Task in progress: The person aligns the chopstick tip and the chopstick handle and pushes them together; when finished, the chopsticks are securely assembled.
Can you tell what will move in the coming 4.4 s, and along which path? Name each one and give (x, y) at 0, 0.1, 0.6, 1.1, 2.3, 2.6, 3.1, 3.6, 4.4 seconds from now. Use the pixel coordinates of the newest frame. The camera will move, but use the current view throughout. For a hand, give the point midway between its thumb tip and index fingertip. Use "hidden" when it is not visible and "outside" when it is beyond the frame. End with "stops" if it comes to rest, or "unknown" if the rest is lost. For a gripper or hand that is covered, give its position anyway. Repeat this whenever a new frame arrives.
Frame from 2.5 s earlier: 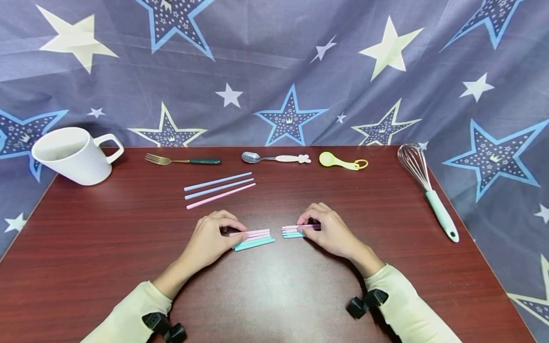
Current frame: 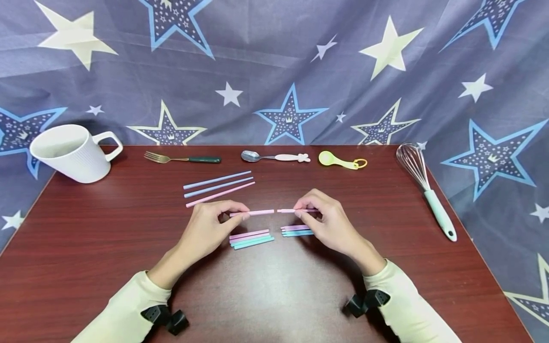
pink chopstick handle: (251, 213) (252, 213) (253, 214) (254, 216) (255, 219) (255, 220) (255, 222) (256, 220) (224, 214)
pink chopstick tip: (297, 211) (297, 211) (295, 212) (293, 214) (294, 216) (294, 217) (293, 218) (294, 215) (263, 206)
left hand: (244, 214) (244, 214) (245, 215) (248, 218) (250, 221) (249, 222) (251, 224) (241, 223) (205, 216)
right hand: (289, 212) (289, 212) (288, 214) (286, 215) (284, 218) (283, 219) (283, 220) (286, 217) (296, 223)

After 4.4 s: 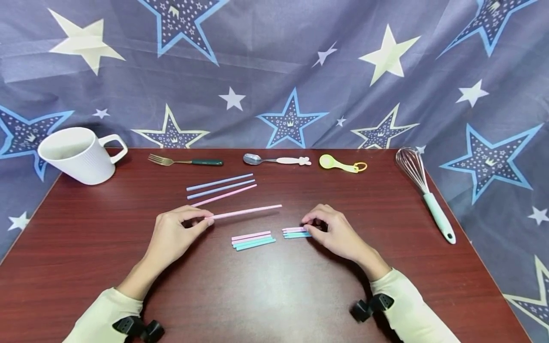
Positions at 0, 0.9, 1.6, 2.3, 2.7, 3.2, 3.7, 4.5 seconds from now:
pink chopstick handle: (226, 215) (214, 206) stops
pink chopstick tip: (265, 208) (246, 197) stops
left hand: (208, 217) (194, 211) (194, 212) (239, 229) (250, 236) stops

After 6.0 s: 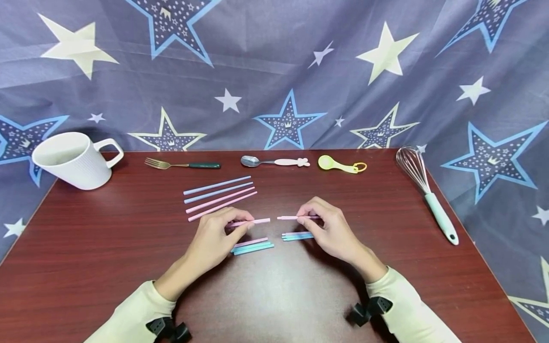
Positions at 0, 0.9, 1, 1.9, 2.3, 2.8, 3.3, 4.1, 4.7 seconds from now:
pink chopstick handle: (249, 222) (251, 225) (251, 225) (253, 228) (253, 228) (253, 229) (253, 230) (253, 228) (219, 220)
pink chopstick tip: (298, 217) (293, 222) (293, 222) (292, 226) (292, 226) (292, 227) (292, 227) (293, 224) (259, 210)
left hand: (249, 222) (252, 225) (251, 225) (253, 228) (253, 229) (254, 229) (253, 230) (232, 230) (201, 224)
right hand: (292, 219) (288, 224) (288, 224) (285, 227) (284, 228) (284, 228) (284, 228) (286, 225) (298, 224)

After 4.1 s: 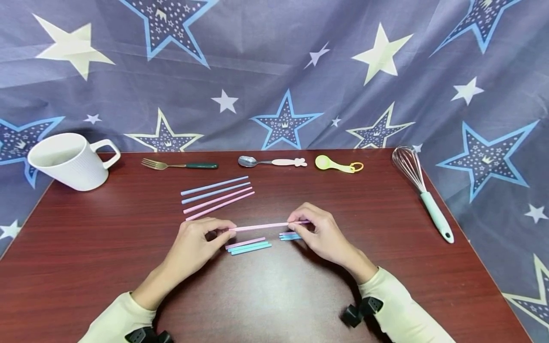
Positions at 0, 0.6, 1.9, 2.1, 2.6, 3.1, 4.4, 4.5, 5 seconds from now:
pink chopstick handle: (250, 228) (215, 222) (211, 216) stops
pink chopstick tip: (291, 223) (257, 210) (244, 201) stops
pink chopstick handle: (245, 243) (245, 243) (245, 243) (245, 243) (245, 243) (245, 244) (243, 241) (241, 237) (243, 224)
pink chopstick tip: (290, 233) (290, 233) (290, 233) (290, 233) (290, 233) (290, 233) (304, 233) (303, 231) (309, 222)
left hand: (230, 230) (198, 224) (189, 224) (190, 223) (231, 234) (246, 242) (244, 239) (242, 235) (243, 223)
right hand: (283, 224) (295, 223) (293, 234) (293, 233) (294, 233) (293, 234) (295, 232) (296, 230) (299, 219)

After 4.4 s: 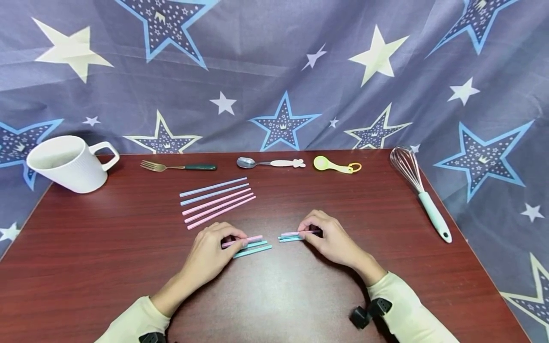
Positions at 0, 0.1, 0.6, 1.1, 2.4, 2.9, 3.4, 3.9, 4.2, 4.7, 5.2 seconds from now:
pink chopstick handle: (242, 241) (240, 237) (241, 224) (244, 223) (250, 228) (250, 228) (251, 228) (251, 229) (251, 227) (248, 227) (223, 223)
pink chopstick tip: (300, 232) (301, 230) (304, 218) (296, 215) (290, 224) (290, 223) (290, 224) (289, 225) (290, 223) (288, 222) (263, 216)
left hand: (243, 239) (241, 236) (242, 223) (245, 223) (249, 228) (248, 228) (249, 228) (249, 229) (242, 229) (224, 230) (202, 227)
right hand: (293, 233) (295, 230) (297, 219) (290, 216) (283, 225) (281, 224) (280, 225) (279, 226) (281, 224) (283, 223) (286, 225)

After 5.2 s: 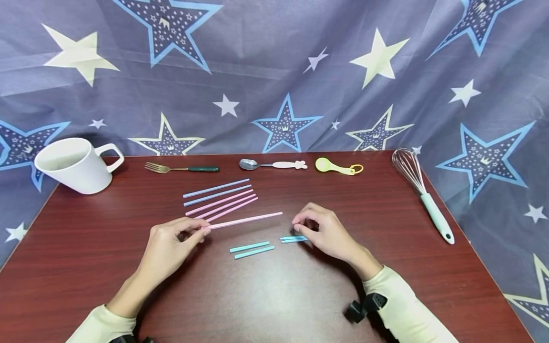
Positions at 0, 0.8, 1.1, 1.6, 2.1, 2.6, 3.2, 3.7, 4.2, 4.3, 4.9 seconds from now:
pink chopstick tip: (265, 216) (251, 210) (248, 209) stops
teal chopstick handle: (250, 247) (250, 247) (250, 247) (250, 247) (250, 247) (250, 246) (250, 244) (248, 240) (247, 233) stops
teal chopstick tip: (296, 237) (296, 237) (296, 237) (296, 237) (296, 237) (299, 235) (299, 237) (300, 234) (299, 228) stops
left hand: (205, 227) (196, 229) (195, 231) (194, 229) (218, 237) (244, 245) (247, 245) (244, 239) (244, 234) stops
right hand: (288, 226) (288, 238) (288, 238) (288, 238) (288, 237) (289, 237) (290, 238) (290, 234) (289, 230) stops

